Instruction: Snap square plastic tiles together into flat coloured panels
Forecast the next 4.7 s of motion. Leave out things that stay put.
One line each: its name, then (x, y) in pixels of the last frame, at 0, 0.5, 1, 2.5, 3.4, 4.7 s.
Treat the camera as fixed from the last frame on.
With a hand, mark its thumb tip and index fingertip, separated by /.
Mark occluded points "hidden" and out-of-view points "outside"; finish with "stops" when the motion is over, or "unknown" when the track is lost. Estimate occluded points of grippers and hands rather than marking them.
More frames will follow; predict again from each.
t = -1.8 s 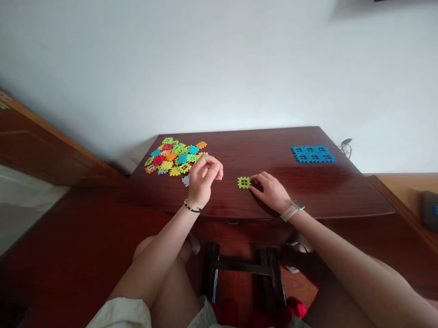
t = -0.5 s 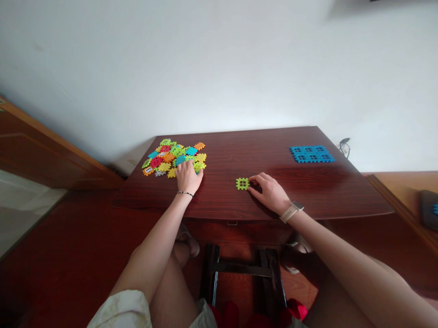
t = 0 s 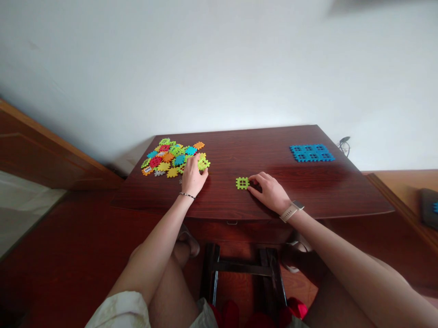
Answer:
lime green window tile: (203, 164) (223, 174) (228, 182) stops
left hand: (204, 169)/(203, 155) (221, 174)/(217, 163) (227, 178)/(229, 176) (229, 180)/(235, 178) (232, 182)/(235, 179) (234, 182)/(235, 180)

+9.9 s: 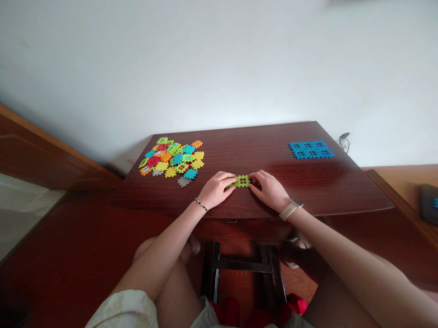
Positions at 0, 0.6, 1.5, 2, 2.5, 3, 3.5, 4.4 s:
left hand: (234, 186)/(240, 182) (233, 186)/(241, 179) (237, 187)/(242, 188) (235, 186)/(236, 188) (234, 186)/(238, 176) (233, 186)/(238, 174) (230, 184)/(238, 175) (213, 170)/(219, 164)

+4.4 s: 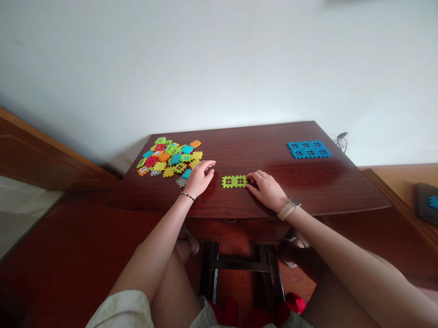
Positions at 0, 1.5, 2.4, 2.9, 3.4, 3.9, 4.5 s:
lime green window tile: (181, 168) (180, 167) (212, 169) (217, 174) (217, 178) stops
left hand: (212, 170)/(217, 164) (185, 170)/(179, 161) (212, 170)/(211, 167) (218, 177)/(218, 171) (218, 179)/(215, 174) stops

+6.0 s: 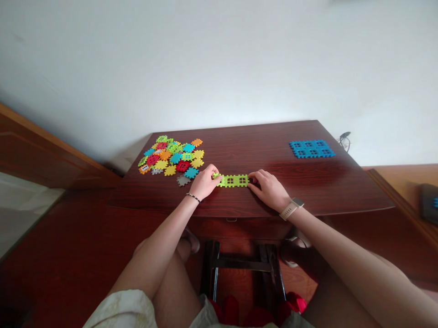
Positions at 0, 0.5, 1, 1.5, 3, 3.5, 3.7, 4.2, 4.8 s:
left hand: (220, 177)/(216, 177) (220, 177)/(216, 177) (220, 177)/(217, 178) (220, 177)/(219, 178) (212, 186)/(217, 175) stops

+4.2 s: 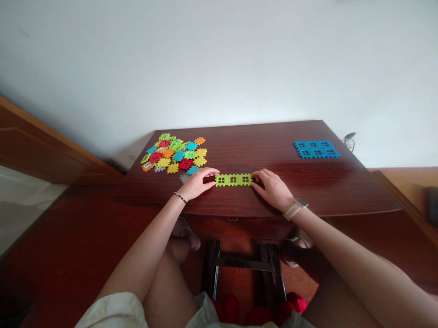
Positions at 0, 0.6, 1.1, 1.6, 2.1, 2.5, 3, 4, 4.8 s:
lime green window tile: (246, 179) (247, 178) (247, 178) (247, 177) (252, 179) (253, 179) (255, 180) stops
lime green window tile: (233, 180) (234, 179) (235, 178) (234, 178) (239, 179) (239, 179) (241, 180) stops
lime green window tile: (221, 180) (222, 180) (222, 179) (221, 179) (225, 179) (226, 178) (228, 179) stops
left hand: (214, 183)/(220, 174) (215, 183)/(221, 175) (214, 181)/(221, 172) (224, 183)/(230, 173) (232, 180)/(233, 178) (232, 179)/(232, 179) (235, 180)/(235, 180) (237, 183)/(236, 182) (236, 184)/(236, 179)

